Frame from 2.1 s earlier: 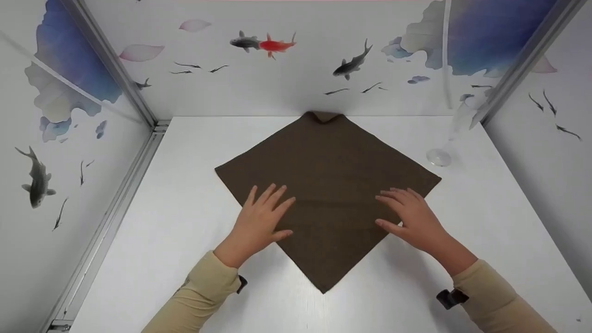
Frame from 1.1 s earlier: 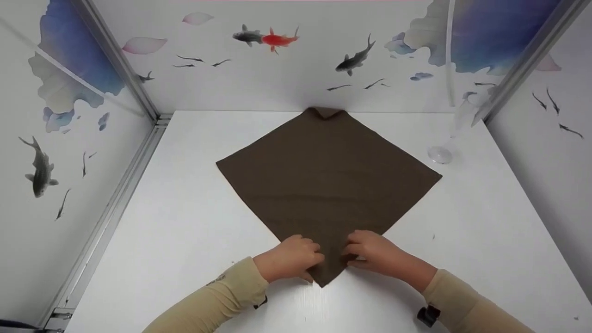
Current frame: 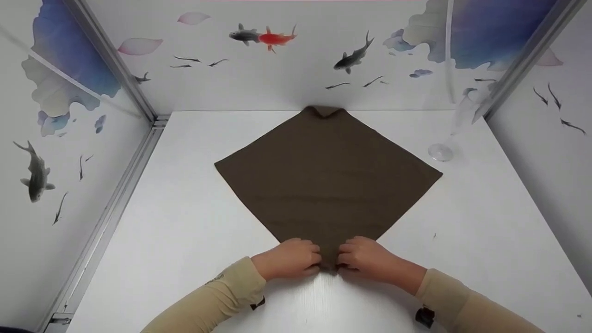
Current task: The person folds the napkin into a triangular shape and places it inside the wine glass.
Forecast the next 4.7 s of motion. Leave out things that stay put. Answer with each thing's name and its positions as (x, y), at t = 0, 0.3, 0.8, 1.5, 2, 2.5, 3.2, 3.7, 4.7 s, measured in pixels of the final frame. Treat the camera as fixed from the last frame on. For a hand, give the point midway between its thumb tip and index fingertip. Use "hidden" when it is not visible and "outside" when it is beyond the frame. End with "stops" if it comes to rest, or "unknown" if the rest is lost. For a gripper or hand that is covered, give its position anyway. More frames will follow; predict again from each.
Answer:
brown cloth napkin: (327, 178) (326, 178) (325, 178) (325, 182) (325, 185) (324, 187) (323, 189) (325, 189) (322, 185)
left hand: (319, 267) (319, 263) (321, 259) (317, 246) (311, 243) (300, 239) (278, 230) (269, 225) (252, 210)
right hand: (343, 267) (341, 270) (337, 260) (338, 252) (342, 245) (337, 236) (339, 232) (346, 223) (343, 147)

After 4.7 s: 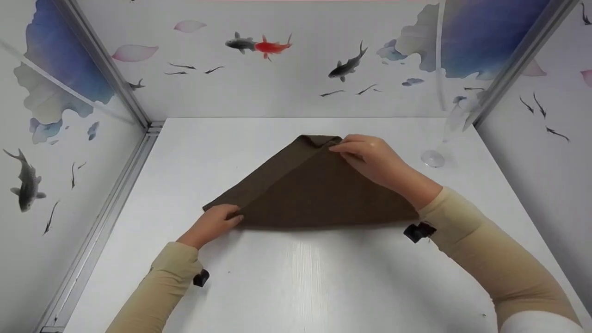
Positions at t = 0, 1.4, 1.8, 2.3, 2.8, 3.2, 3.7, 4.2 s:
brown cloth napkin: (319, 191) (317, 192) (317, 192) (317, 193) (318, 197) (319, 202) (320, 210) (320, 209)
left hand: (248, 217) (249, 211) (249, 211) (246, 214) (245, 220) (244, 224) (243, 235) (244, 230)
right hand: (340, 155) (331, 143) (328, 151) (328, 154) (329, 161) (332, 167) (333, 178) (332, 175)

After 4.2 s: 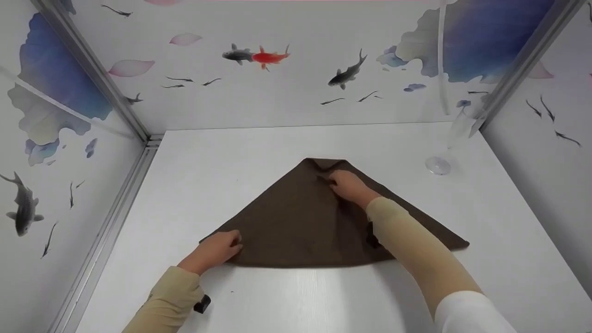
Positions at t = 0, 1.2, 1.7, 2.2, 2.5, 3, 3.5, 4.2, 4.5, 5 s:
brown cloth napkin: (324, 222) (324, 211) (324, 209) (325, 207) stops
left hand: (246, 246) (248, 220) (250, 214) (246, 213) (244, 212) (242, 209) (243, 210) (244, 208) (259, 201) (297, 204)
right hand: (334, 185) (334, 160) (335, 155) (332, 160) (331, 158) (332, 152) (342, 149) (352, 166) (354, 180) (358, 200)

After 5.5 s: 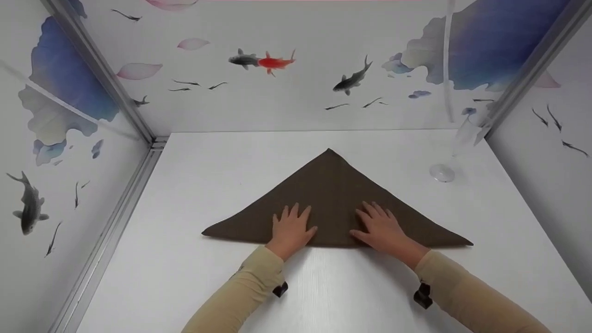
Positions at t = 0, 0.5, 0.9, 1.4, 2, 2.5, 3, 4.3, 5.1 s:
brown cloth napkin: (330, 208) (330, 208) (330, 208) (329, 206) (327, 199) (324, 191) (323, 186) (322, 180) (322, 179)
right hand: (358, 222) (347, 228) (355, 227) (358, 226) (351, 219) (346, 210) (344, 205) (343, 200) (343, 199)

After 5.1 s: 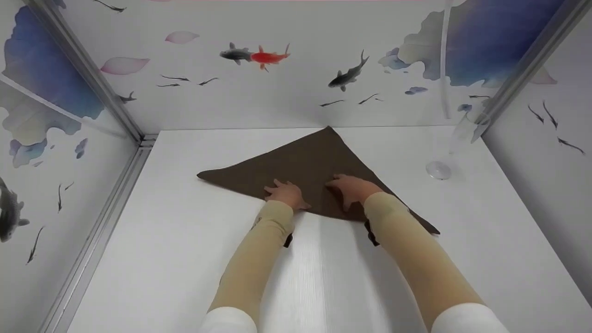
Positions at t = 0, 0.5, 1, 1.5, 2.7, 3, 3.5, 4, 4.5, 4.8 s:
left hand: (303, 194) (301, 191) (299, 187) (297, 182) (324, 198) (330, 201) (330, 202) (325, 200) (321, 198) (318, 197)
right hand: (339, 198) (336, 198) (332, 198) (329, 197) (360, 220) (367, 225) (366, 224) (358, 225) (349, 224) (345, 223)

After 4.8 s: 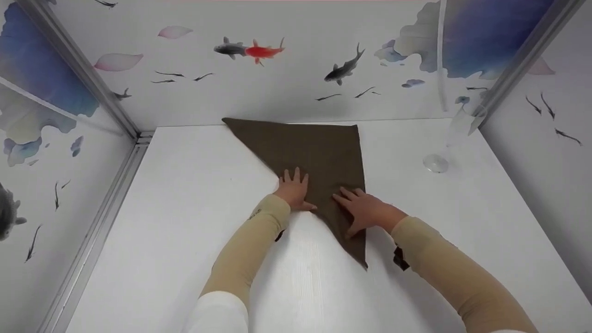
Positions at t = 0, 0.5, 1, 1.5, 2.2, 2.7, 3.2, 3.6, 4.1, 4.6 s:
brown cloth napkin: (318, 167) (317, 169) (313, 170) (309, 170) (304, 172) (298, 175) (292, 177) (288, 178) (281, 180) (277, 183)
left hand: (315, 192) (310, 190) (302, 189) (302, 193) (310, 214) (298, 220) (290, 219) (283, 224) (266, 225) (255, 226)
right hand: (343, 217) (337, 219) (326, 221) (320, 221) (310, 222) (309, 217) (322, 201) (323, 198) (325, 196) (329, 191)

